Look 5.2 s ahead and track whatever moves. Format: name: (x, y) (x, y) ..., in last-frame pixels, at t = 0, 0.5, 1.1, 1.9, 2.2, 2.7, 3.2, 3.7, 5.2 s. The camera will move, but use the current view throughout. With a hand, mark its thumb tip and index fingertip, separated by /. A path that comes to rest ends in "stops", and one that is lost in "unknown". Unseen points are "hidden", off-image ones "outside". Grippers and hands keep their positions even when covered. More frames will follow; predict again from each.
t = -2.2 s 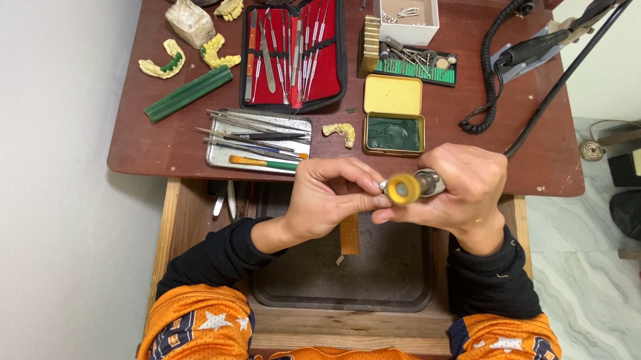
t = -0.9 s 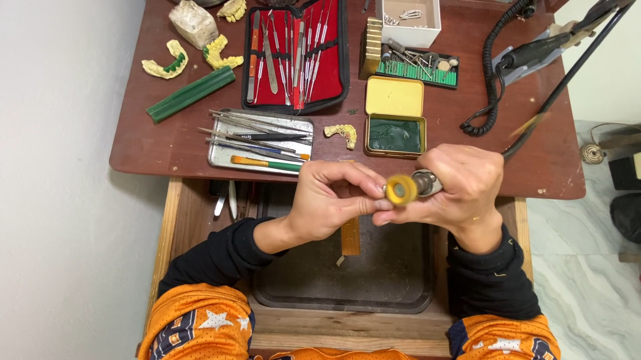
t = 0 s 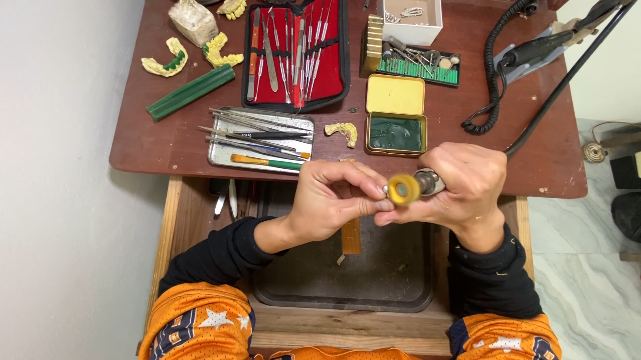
small silver dental grill: (387, 190) (387, 191) (388, 199) (397, 205) (385, 185) (386, 192) (386, 191) (380, 195) (382, 196)
left hand: (387, 208)/(381, 195) (389, 209)/(383, 195) (388, 217)/(380, 204) (394, 220)/(386, 209) (386, 200)/(377, 190) (392, 204)/(379, 196) (391, 201)/(383, 204) stops
right hand: (377, 207)/(426, 178) (377, 210)/(424, 180) (377, 212)/(429, 184) (371, 227)/(414, 178) (376, 195)/(431, 173) (375, 208)/(421, 184) stops

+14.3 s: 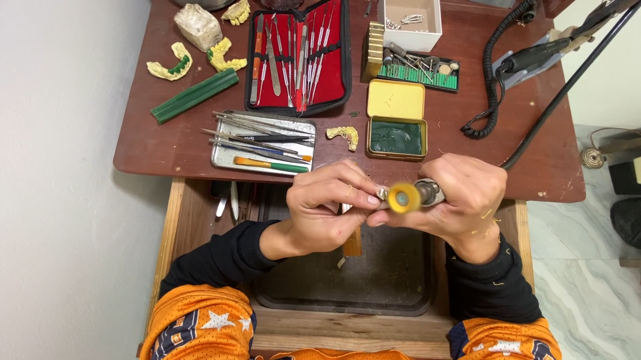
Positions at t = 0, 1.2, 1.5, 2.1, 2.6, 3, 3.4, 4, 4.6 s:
rotary handpiece with yellow polishing wheel: (426, 193) (420, 190) (428, 189) (421, 190) (432, 192) (427, 195) (428, 195) (440, 189) (427, 190)
left hand: (386, 204)/(378, 207) (385, 203)/(374, 208) (381, 203)/(370, 200) (383, 208)/(370, 205) (382, 211)/(370, 200) (384, 210)/(376, 199) (384, 207)/(378, 194) (383, 201)/(380, 183) (385, 203)/(384, 193)
right hand: (372, 212)/(423, 188) (371, 210)/(423, 189) (374, 205)/(426, 186) (373, 212)/(423, 189) (378, 213)/(426, 188) (376, 215)/(426, 192) (378, 211)/(426, 189) (382, 200)/(436, 184) (377, 211)/(427, 190)

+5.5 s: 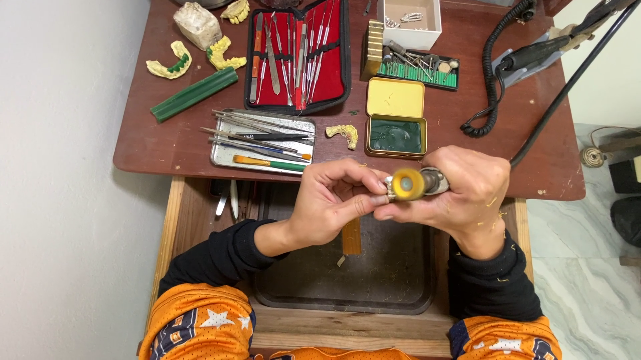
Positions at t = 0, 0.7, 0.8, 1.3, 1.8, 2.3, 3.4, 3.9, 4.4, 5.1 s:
rotary handpiece with yellow polishing wheel: (429, 181) (427, 183) (424, 188) (426, 183) (421, 188) (424, 186) (423, 192) (427, 186) (438, 191) (422, 194)

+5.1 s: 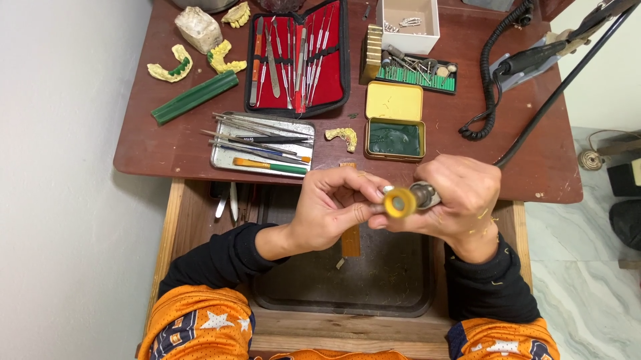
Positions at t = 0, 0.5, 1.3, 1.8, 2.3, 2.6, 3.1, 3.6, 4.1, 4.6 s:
rotary handpiece with yellow polishing wheel: (421, 196) (425, 189) (430, 190) (434, 198) (424, 199) (423, 198) (427, 192) (432, 193) (436, 193) (424, 196)
small silver dental grill: (386, 192) (386, 195) (385, 195) (389, 204) (388, 204) (386, 207) (389, 207) (385, 200) (378, 193) (380, 198)
left hand: (380, 206)/(377, 198) (379, 206)/(378, 197) (379, 208)/(376, 198) (384, 214)/(380, 210) (386, 213)/(382, 211) (387, 213)/(383, 211) (387, 214)/(383, 212) (382, 211)/(378, 207) (375, 203)/(376, 181) (377, 214)/(373, 194)
right hand: (372, 217)/(419, 191) (375, 208)/(424, 186) (375, 210)/(426, 183) (377, 216)/(427, 189) (374, 217)/(424, 193) (372, 225)/(422, 193) (376, 220)/(427, 190) (377, 213)/(428, 187) (380, 203)/(431, 186) (380, 200)/(423, 190)

